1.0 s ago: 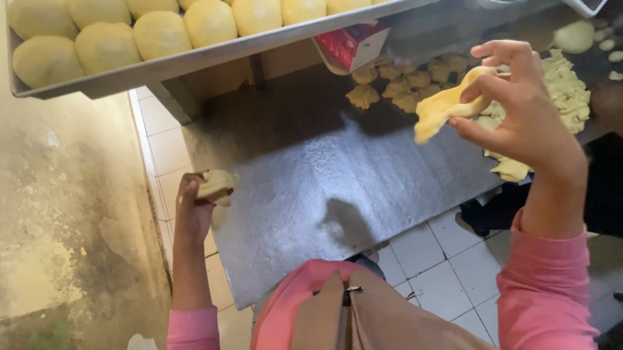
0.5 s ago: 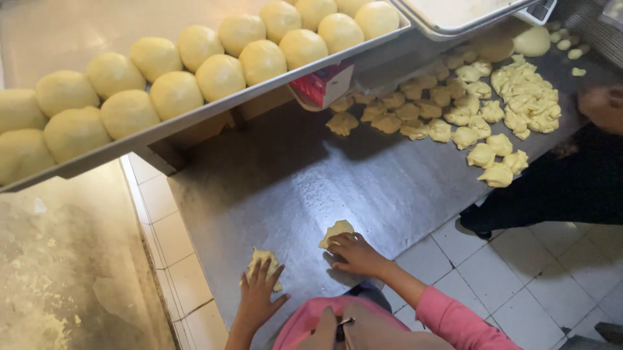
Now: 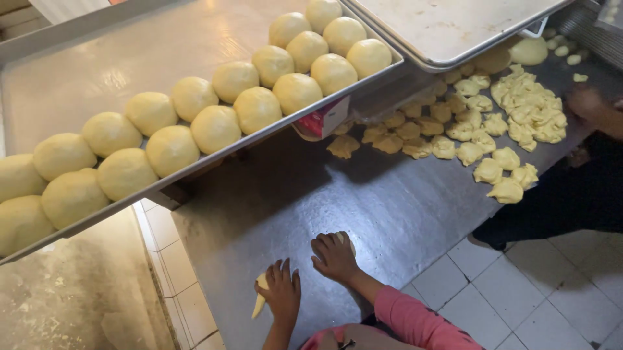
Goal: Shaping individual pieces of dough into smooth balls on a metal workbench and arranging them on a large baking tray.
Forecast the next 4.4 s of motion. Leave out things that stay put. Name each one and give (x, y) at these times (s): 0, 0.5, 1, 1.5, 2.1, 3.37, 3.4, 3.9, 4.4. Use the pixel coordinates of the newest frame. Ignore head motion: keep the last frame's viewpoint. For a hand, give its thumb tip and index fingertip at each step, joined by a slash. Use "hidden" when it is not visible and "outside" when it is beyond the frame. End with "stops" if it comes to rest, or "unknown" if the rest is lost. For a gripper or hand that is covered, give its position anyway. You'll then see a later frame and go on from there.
piece of yellow dough: (265, 287) (274, 299) (257, 293) (285, 284) (280, 288) (267, 297) (271, 294) (264, 256) (273, 281)
piece of yellow dough: (341, 247) (341, 262) (342, 248) (324, 249) (321, 270) (343, 272) (338, 273) (336, 236) (322, 255)
left hand: (295, 274)/(286, 261) (294, 308)/(290, 295) (259, 303)/(251, 284) (298, 278)/(283, 259) (305, 283)/(301, 272) (263, 290)/(263, 291) (274, 293)/(278, 291) (278, 256)/(264, 242) (298, 266)/(289, 256)
right hand: (316, 258)/(315, 244) (331, 288)/(330, 276) (341, 260)/(335, 249) (313, 255)/(315, 244) (306, 277)/(306, 270) (337, 270)/(341, 272) (329, 278)/(331, 279) (322, 248)/(326, 232) (308, 265)/(310, 250)

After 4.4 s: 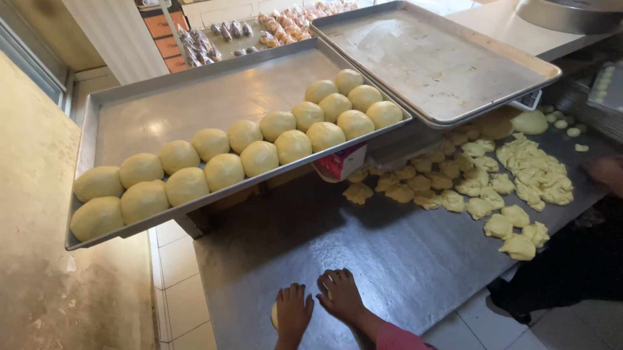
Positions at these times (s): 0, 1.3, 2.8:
piece of yellow dough: (334, 288) (363, 303) (321, 291)
right hand: (320, 297)/(322, 282) (352, 326)/(353, 319) (309, 301)/(308, 291)

